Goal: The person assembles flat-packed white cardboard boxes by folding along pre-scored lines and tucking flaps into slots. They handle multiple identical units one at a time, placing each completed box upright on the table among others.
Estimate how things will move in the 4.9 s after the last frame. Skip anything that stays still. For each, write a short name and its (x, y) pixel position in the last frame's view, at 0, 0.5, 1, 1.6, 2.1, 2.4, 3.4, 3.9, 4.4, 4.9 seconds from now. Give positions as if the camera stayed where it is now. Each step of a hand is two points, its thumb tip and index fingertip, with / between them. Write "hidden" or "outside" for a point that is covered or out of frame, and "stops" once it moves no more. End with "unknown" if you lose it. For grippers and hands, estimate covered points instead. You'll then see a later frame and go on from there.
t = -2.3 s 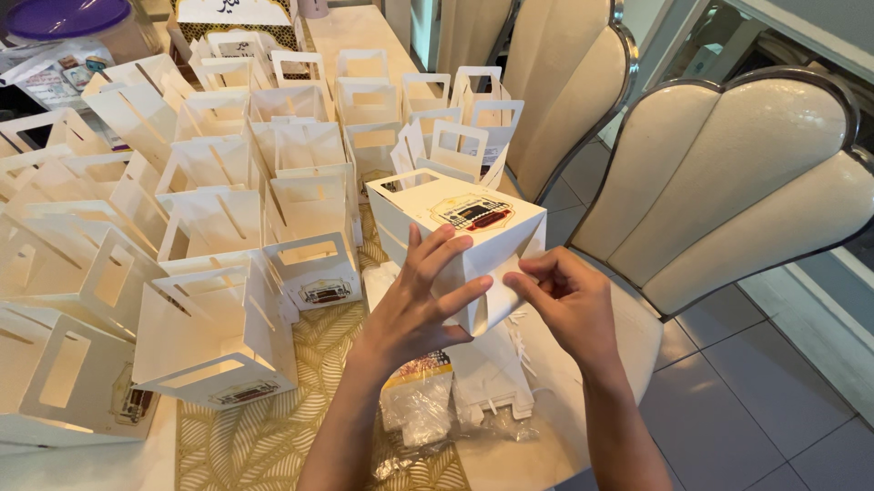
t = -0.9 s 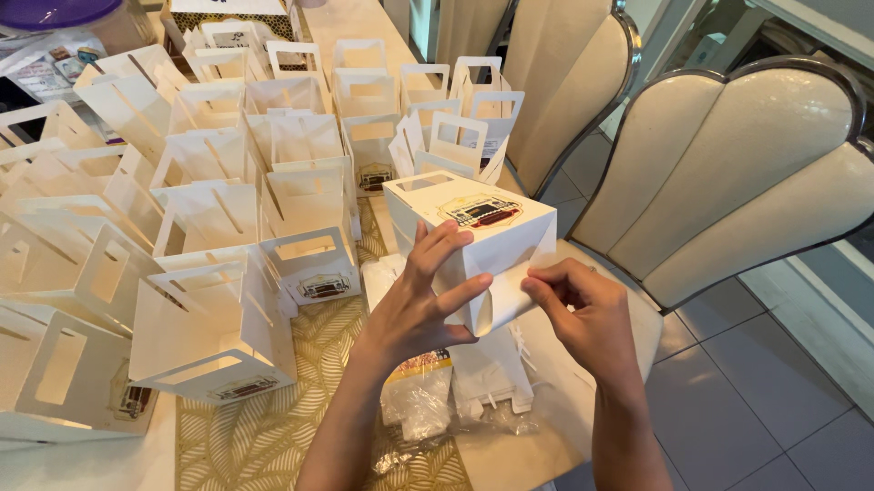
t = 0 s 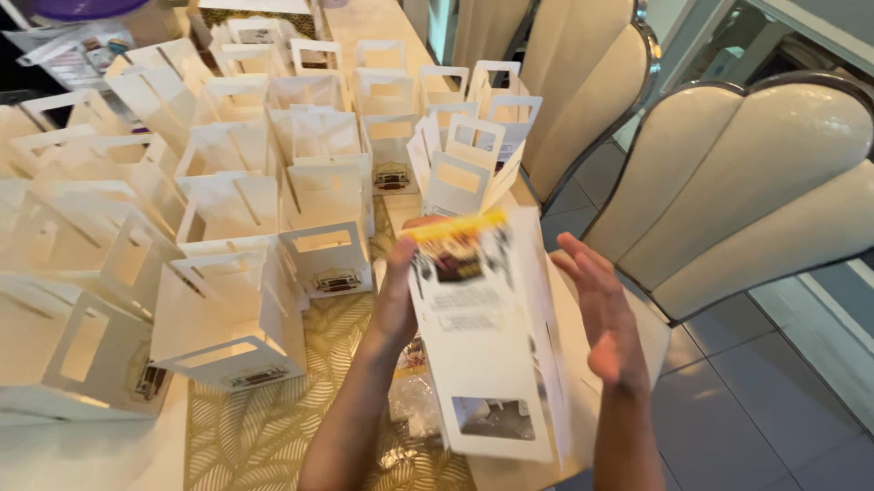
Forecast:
white cardboard box with gold emblem: (485, 334) (404, 411) (358, 349) (209, 223) (169, 304) (175, 298) (210, 297) (244, 249) (480, 52) (446, 91)
white cardboard box with gold emblem: (229, 321) (229, 321) (229, 321) (229, 321) (229, 321) (229, 321) (242, 378) (249, 370) (346, 135) (353, 186)
left hand: (406, 236)/(459, 224) (331, 345)/(382, 346) (160, 347)/(207, 338) (158, 356)/(138, 334) (156, 367)/(128, 338) (142, 361)/(108, 336) (206, 381)/(157, 350) (203, 394)/(128, 353) (291, 266)/(275, 232) (321, 281)/(324, 236)
right hand: (607, 378)/(580, 257) (463, 438)/(440, 336) (413, 344)/(376, 264) (231, 322)/(232, 261) (252, 357)/(236, 255) (237, 345)/(239, 262) (270, 388)/(283, 286) (283, 376)/(269, 294) (380, 179)/(380, 140) (396, 207)/(385, 163)

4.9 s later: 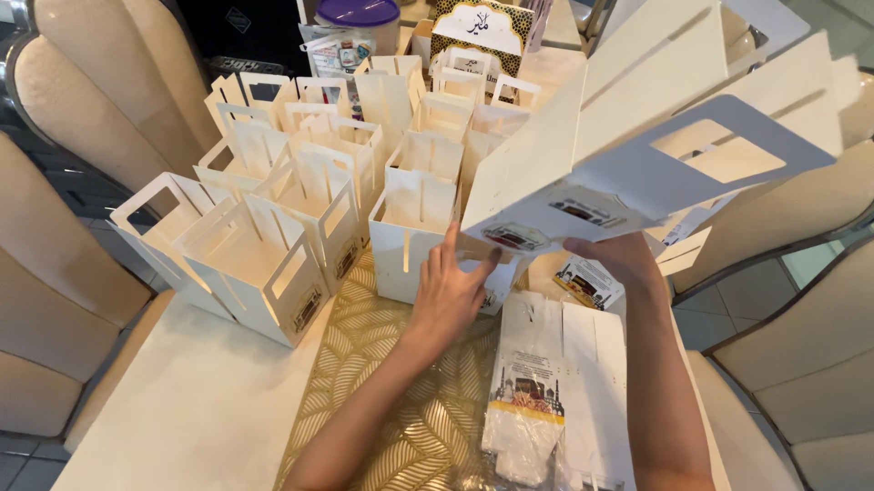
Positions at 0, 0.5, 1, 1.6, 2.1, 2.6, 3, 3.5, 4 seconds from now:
white cardboard box with gold emblem: (662, 153) (528, 157) (509, 158) (522, 163) (625, 148) (794, 54) (724, 45) (712, 46) (680, 45)
white cardboard box with gold emblem: (530, 211) (495, 246) (492, 252) (494, 249) (545, 245) (672, 87) (617, 99) (615, 110) (596, 118)
white cardboard box with gold emblem: (494, 280) (494, 280) (494, 280) (492, 263) (506, 267) (567, 99) (540, 124) (544, 134) (537, 151)
white cardboard box with gold emblem: (410, 239) (410, 239) (410, 239) (410, 239) (410, 239) (410, 239) (419, 221) stops
left hand: (477, 286)/(499, 248) (480, 289)/(506, 254) (482, 274)/(489, 226) (463, 266)/(455, 223) (476, 257)/(473, 214) (503, 217)/(501, 188) (500, 220)/(506, 177) (496, 224)/(506, 191) (499, 232)/(506, 195)
right hand: (567, 244)/(570, 201) (525, 245)/(553, 171) (533, 237)/(563, 160) (519, 277)/(559, 198) (529, 277)/(540, 227) (624, 132)/(647, 88) (587, 145)/(597, 110) (597, 156)/(603, 114) (593, 163)/(591, 123)

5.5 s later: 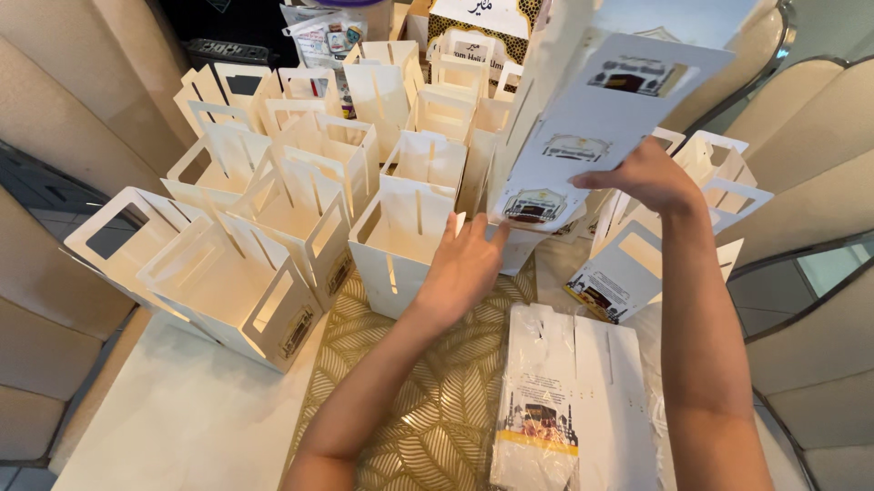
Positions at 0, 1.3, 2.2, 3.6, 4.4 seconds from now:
white cardboard box with gold emblem: (639, 52) (584, 73) stops
white cardboard box with gold emblem: (574, 143) (544, 172) stops
white cardboard box with gold emblem: (402, 250) (420, 267) stops
white cardboard box with yellow-edged print: (625, 269) (625, 269) (653, 246) outside outside
left hand: (484, 254)/(503, 217) (557, 307)/(560, 284) (643, 300)/(569, 233) (808, 292)/(755, 175) (555, 243)/(550, 234)
right hand: (579, 186)/(576, 145) (718, 200)/(735, 167) (708, 231)/(782, 204) (733, 297)/(815, 248) (765, 271)/(781, 229)

